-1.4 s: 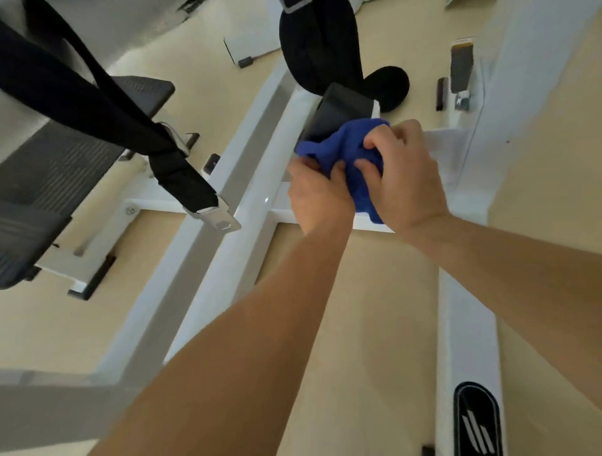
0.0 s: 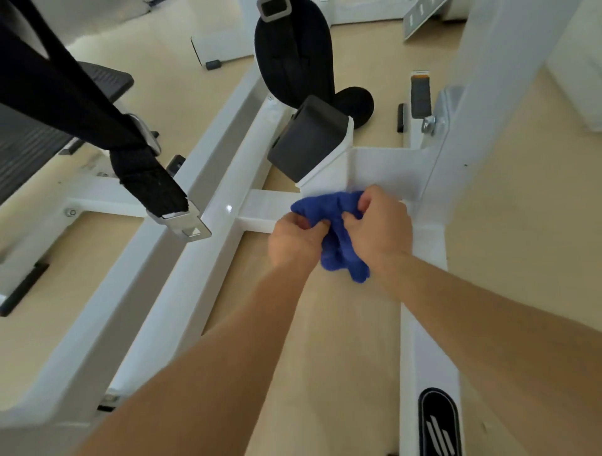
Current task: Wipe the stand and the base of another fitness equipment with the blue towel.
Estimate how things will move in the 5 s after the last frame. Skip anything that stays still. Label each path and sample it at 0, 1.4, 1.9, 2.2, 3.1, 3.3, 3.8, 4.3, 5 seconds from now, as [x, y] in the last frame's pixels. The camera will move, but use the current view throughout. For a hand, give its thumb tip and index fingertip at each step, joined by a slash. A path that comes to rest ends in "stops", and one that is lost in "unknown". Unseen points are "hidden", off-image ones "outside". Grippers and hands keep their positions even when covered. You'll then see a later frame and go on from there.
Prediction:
blue towel: [337, 226] [391, 175] [387, 199] [396, 169] [373, 273] [354, 253] [389, 224] [345, 246] [275, 233]
left hand: [324, 222]/[317, 225] [405, 178]/[397, 173] [376, 194]/[383, 202] [391, 162]/[397, 160] [379, 265]/[379, 243] [345, 250]/[346, 225] [379, 248]/[384, 220] [331, 250]/[341, 232] [255, 226]/[255, 232]
right hand: [350, 209]/[356, 210] [476, 266]/[463, 263] [494, 266]/[480, 264] [485, 272]/[470, 272] [415, 268]/[391, 239] [399, 273]/[390, 241] [405, 278]/[401, 255] [392, 284]/[383, 270] [349, 293]/[356, 291]

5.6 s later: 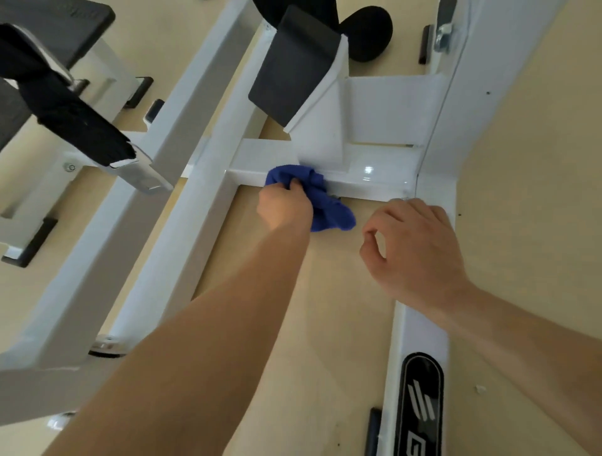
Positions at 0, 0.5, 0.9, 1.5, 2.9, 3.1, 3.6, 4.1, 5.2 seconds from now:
blue towel: [312, 196] [389, 209] [295, 264] [173, 271] [200, 223] [215, 190] [263, 162] [264, 173] [374, 208]
left hand: [293, 181]/[295, 192] [379, 196]/[381, 209] [286, 251]/[293, 258] [181, 306]/[167, 259] [206, 245]/[199, 206] [219, 221]/[213, 174] [258, 161]/[262, 141] [255, 174]/[255, 168] [371, 207]/[372, 195]
right hand: [373, 237]/[374, 238] [427, 224]/[421, 205] [330, 259]/[328, 242] [270, 301]/[268, 295] [279, 276]/[277, 274] [284, 271]/[282, 272] [308, 257]/[306, 261] [318, 263]/[313, 268] [427, 235]/[418, 238]

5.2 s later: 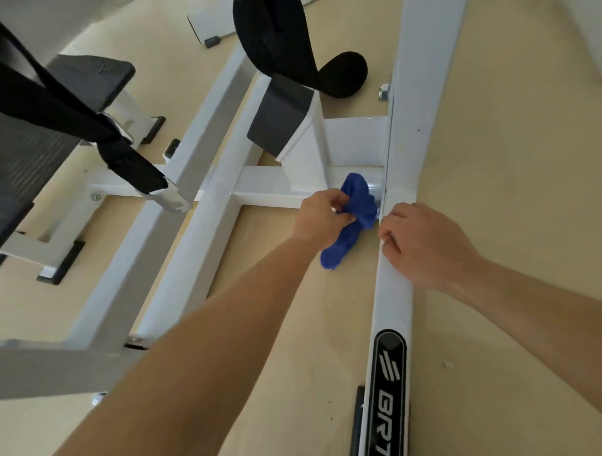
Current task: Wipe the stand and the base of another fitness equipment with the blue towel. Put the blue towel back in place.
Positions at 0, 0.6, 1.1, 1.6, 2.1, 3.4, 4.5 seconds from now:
blue towel: [352, 218] [378, 265] [412, 327] hidden hidden hidden hidden
left hand: [349, 217]/[350, 208] [330, 221]/[334, 225] [307, 316]/[307, 312] [97, 439]/[143, 408] unknown
right hand: [389, 237]/[385, 240] [357, 255]/[354, 221] [390, 296]/[384, 262] unknown

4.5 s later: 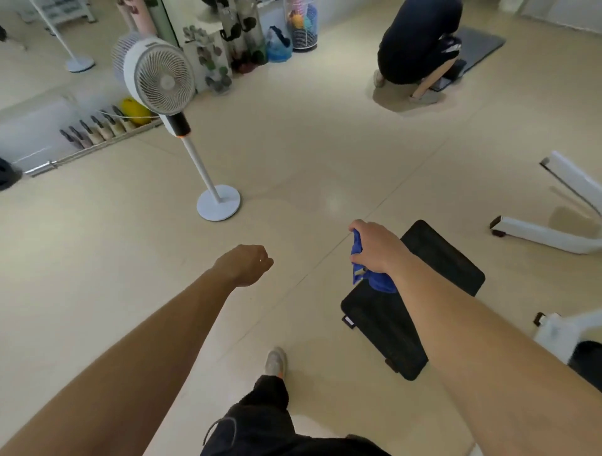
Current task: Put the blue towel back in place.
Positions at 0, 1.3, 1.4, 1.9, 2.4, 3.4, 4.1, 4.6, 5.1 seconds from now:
blue towel: [367, 266] [496, 91] [511, 79] [578, 47] outside outside outside outside outside
left hand: [267, 258]/[263, 261] [450, 70]/[446, 76] [463, 59]/[459, 65] [539, 26]/[533, 32] outside outside outside outside outside
right hand: [353, 256]/[351, 229] [494, 82]/[505, 76] [508, 70]/[520, 65] [578, 39]/[592, 35] outside outside outside outside outside

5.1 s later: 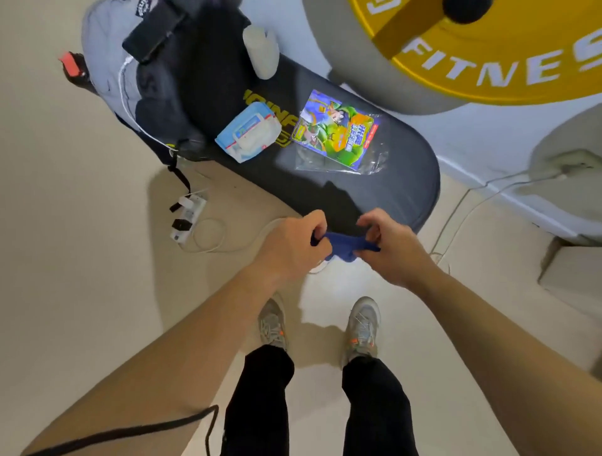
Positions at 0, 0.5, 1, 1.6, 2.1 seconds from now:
blue towel: [345, 245] [359, 225] [361, 182] [365, 183] [364, 189]
left hand: [324, 241]/[314, 236] [335, 206]/[341, 198] [340, 170]/[336, 153] [345, 169]/[345, 165] [338, 213]/[337, 205]
right hand: [359, 250]/[361, 229] [381, 212]/[381, 210] [389, 176]/[394, 162] [393, 173]/[387, 167] [381, 218]/[379, 212]

